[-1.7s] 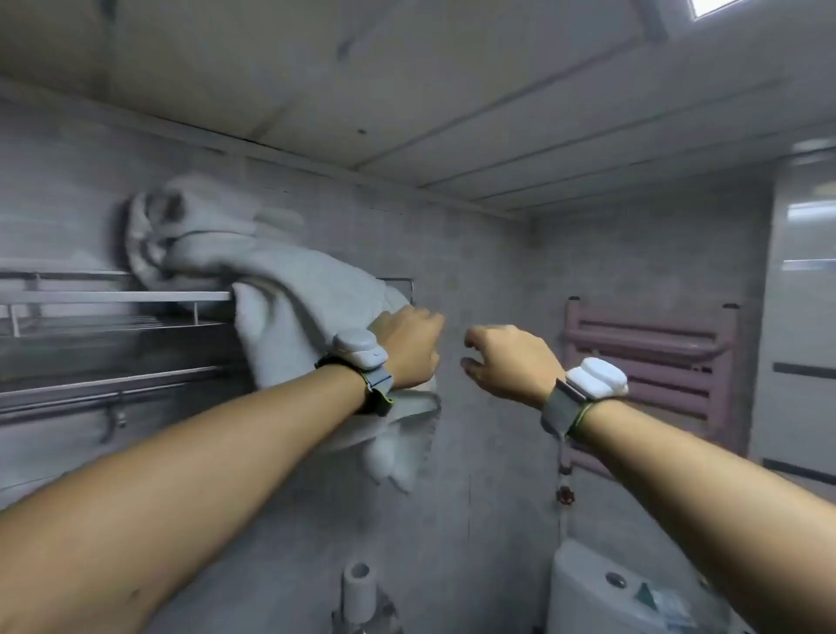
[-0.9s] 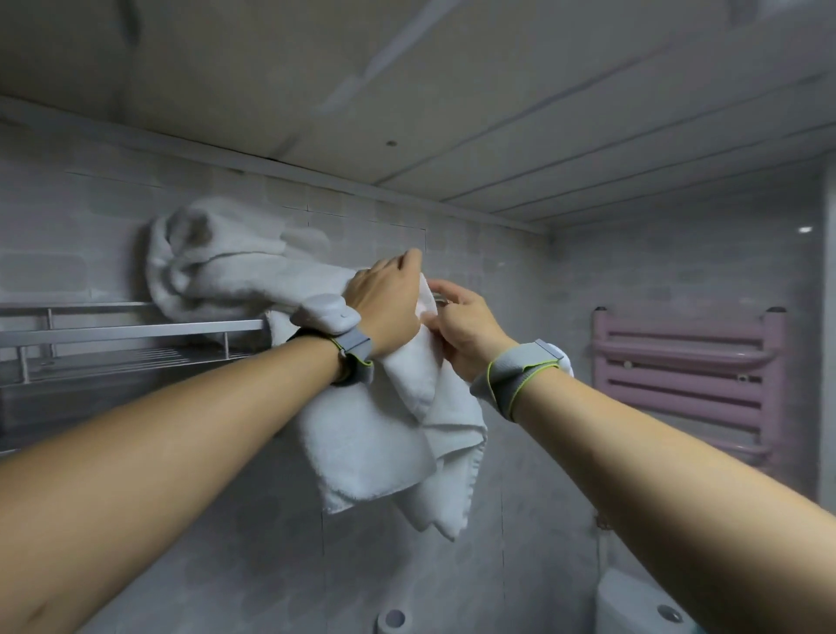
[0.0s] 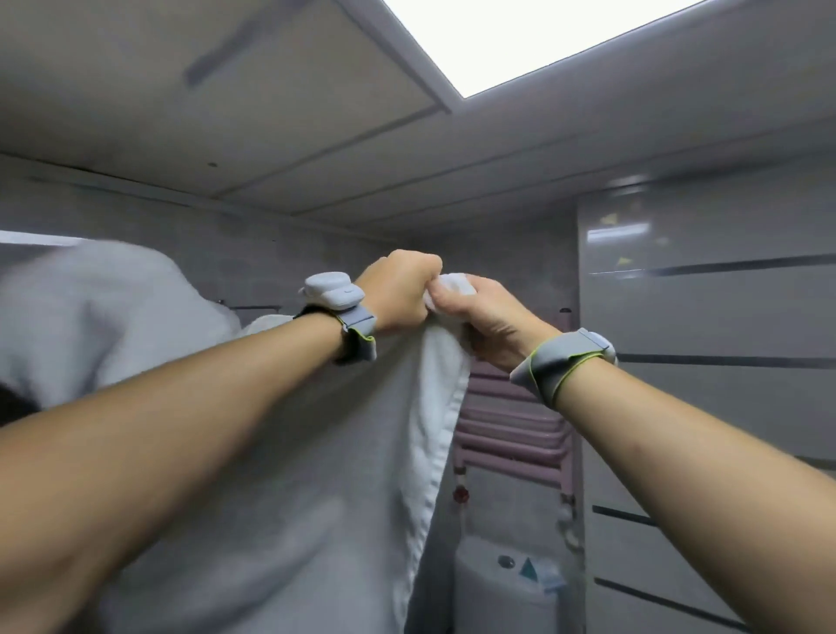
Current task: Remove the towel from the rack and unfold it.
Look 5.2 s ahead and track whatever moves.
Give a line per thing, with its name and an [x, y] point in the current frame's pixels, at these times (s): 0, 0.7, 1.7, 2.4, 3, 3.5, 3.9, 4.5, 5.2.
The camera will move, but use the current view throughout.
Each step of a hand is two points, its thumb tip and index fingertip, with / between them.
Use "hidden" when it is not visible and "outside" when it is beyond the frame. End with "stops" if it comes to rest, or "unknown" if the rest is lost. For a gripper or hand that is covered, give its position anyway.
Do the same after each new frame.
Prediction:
white towel: [281, 471] [631, 542] [664, 511] [622, 541] [683, 585] [666, 557] [630, 579] [647, 573] [655, 582]
left hand: [418, 297]/[422, 291] [553, 323]/[529, 331] [608, 429]/[603, 454] [523, 442]/[517, 441] [637, 338]/[608, 360] [607, 436]/[589, 447] [626, 402]/[610, 403] [569, 471]/[576, 457] [574, 431]/[581, 426]
right hand: [426, 288]/[424, 297] [586, 317]/[580, 319] [668, 269]/[688, 297] [633, 297]/[657, 307] [606, 382]/[610, 370] [678, 325]/[710, 326] [621, 387]/[611, 332] [656, 347]/[687, 346] [678, 349]/[663, 360]

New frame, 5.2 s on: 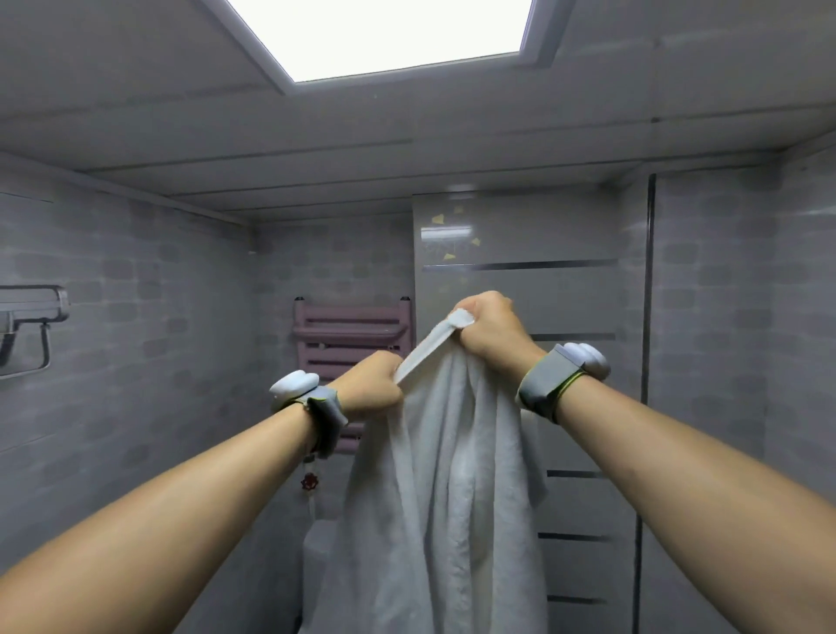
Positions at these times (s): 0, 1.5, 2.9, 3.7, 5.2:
white towel: [444, 503] [446, 513] [437, 527] [404, 530] [362, 513]
left hand: [392, 397]/[396, 392] [313, 418]/[295, 435] [396, 384]/[427, 392] [412, 399]/[401, 406] [348, 302]/[350, 313]
right hand: [465, 325]/[456, 334] [483, 342]/[488, 352] [442, 377]/[436, 367] [402, 388]/[412, 382] [414, 473]/[425, 484]

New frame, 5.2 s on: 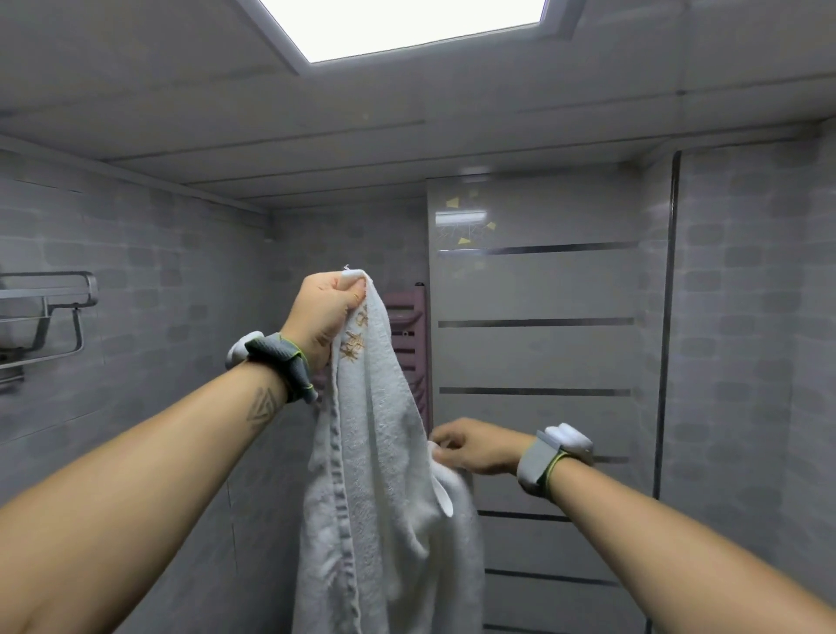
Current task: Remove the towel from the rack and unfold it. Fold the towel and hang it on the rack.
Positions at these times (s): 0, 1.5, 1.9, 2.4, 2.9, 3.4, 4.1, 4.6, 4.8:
white towel: [381, 490] [357, 520] [329, 522] [354, 535] [362, 487] [412, 489] [407, 483] [420, 492] [425, 491]
left hand: [365, 285]/[368, 296] [341, 270]/[339, 291] unknown
right hand: [431, 453]/[442, 463] outside [483, 626]/outside outside [451, 480]/[449, 484] [526, 438]/[517, 422] [423, 383]/[408, 377] [404, 376]/[392, 372] [445, 336]/[434, 332]

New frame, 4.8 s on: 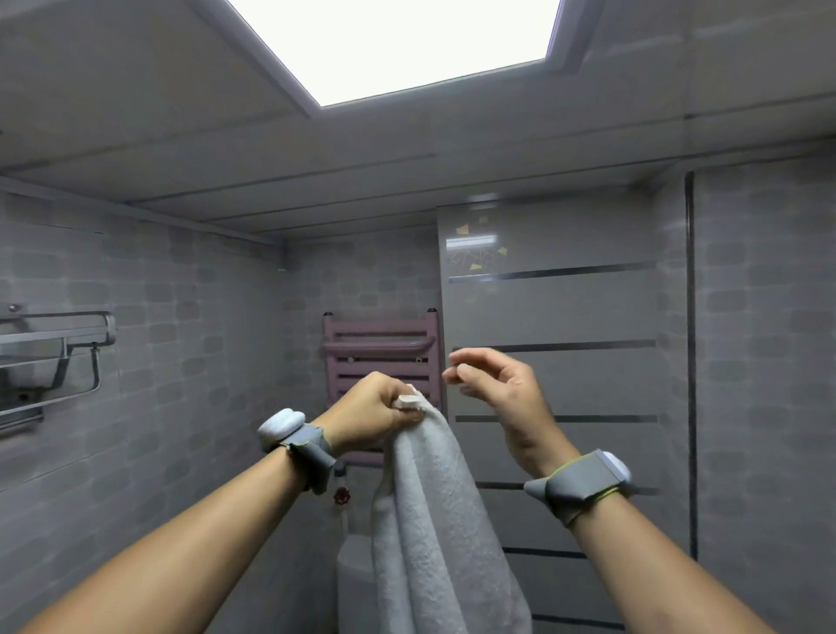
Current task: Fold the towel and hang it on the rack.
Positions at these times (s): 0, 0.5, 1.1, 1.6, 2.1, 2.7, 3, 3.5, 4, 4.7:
white towel: [444, 536] [412, 529] [380, 530] [352, 534] [343, 534] [366, 529] [419, 517] [453, 524] [436, 550] [451, 527]
left hand: [420, 412]/[409, 423] [382, 374]/[389, 381] [338, 391]/[349, 393] [316, 392]/[317, 399] [306, 395]/[316, 398] [283, 401]/[283, 408] [333, 397]/[327, 403] [369, 372]/[360, 384] [365, 365]/[352, 378] [351, 389]/[349, 396]
right hand: [460, 368]/[448, 364] [449, 521]/[445, 500] [496, 523]/[505, 489] [465, 467]/[479, 508] [473, 496]/[468, 505] [455, 406]/[473, 410] [494, 391]/[495, 393] [553, 374]/[568, 373] [538, 373]/[554, 378] [535, 377]/[551, 385]

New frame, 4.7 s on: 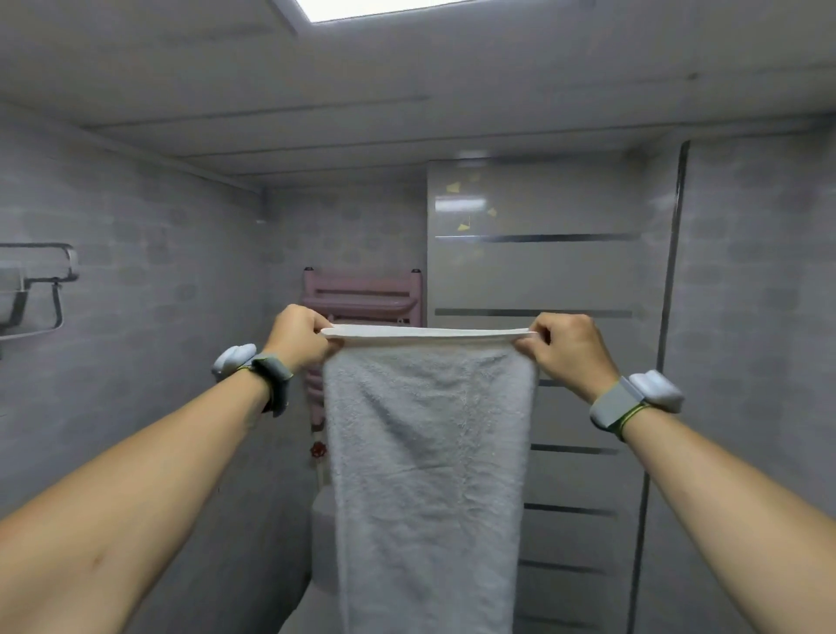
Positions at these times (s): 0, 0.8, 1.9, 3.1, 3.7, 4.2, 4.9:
white towel: [428, 477] [396, 484] [338, 486] outside outside outside outside
left hand: [334, 343]/[332, 350] [302, 349]/[316, 345] [195, 289]/[199, 275] unknown
right hand: [519, 338]/[534, 346] [501, 366]/[497, 371] [368, 295]/[375, 285] outside outside outside outside

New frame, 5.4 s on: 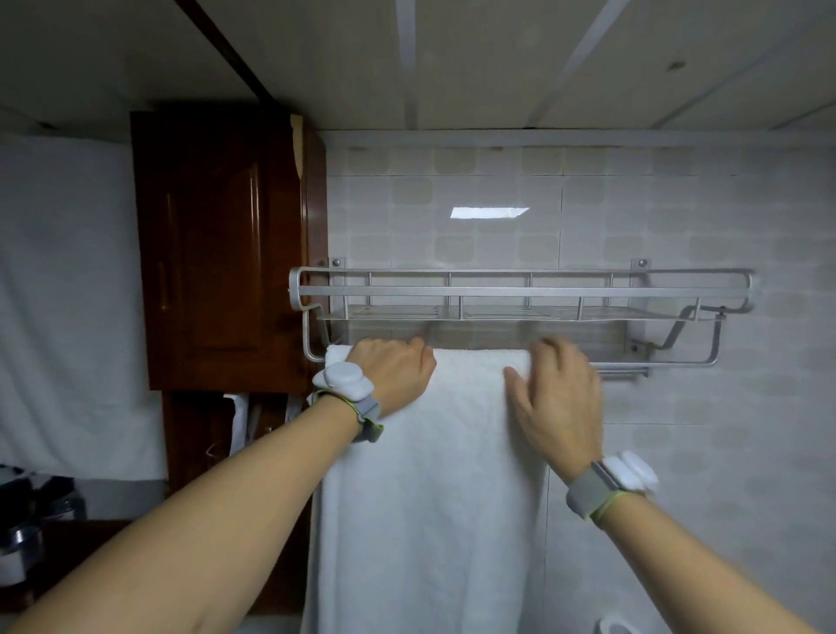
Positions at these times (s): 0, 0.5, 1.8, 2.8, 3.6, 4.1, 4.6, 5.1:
white towel: [434, 490] [442, 497] [458, 496] [439, 484] [436, 506] [461, 500] [448, 473] [424, 509]
left hand: [427, 344]/[413, 357] [418, 350]/[409, 351] [379, 457]/[372, 446] [359, 344]/[332, 331] [381, 447]/[369, 429] [365, 347]/[367, 339] [354, 338]/[343, 332] [317, 346]/[325, 340]
right hand: [514, 371]/[537, 357] [521, 424]/[510, 423] [513, 416]/[497, 400] [513, 343]/[533, 344] [507, 450]/[510, 435] [531, 340]/[529, 338] [526, 352]/[535, 359] [510, 349]/[507, 348]

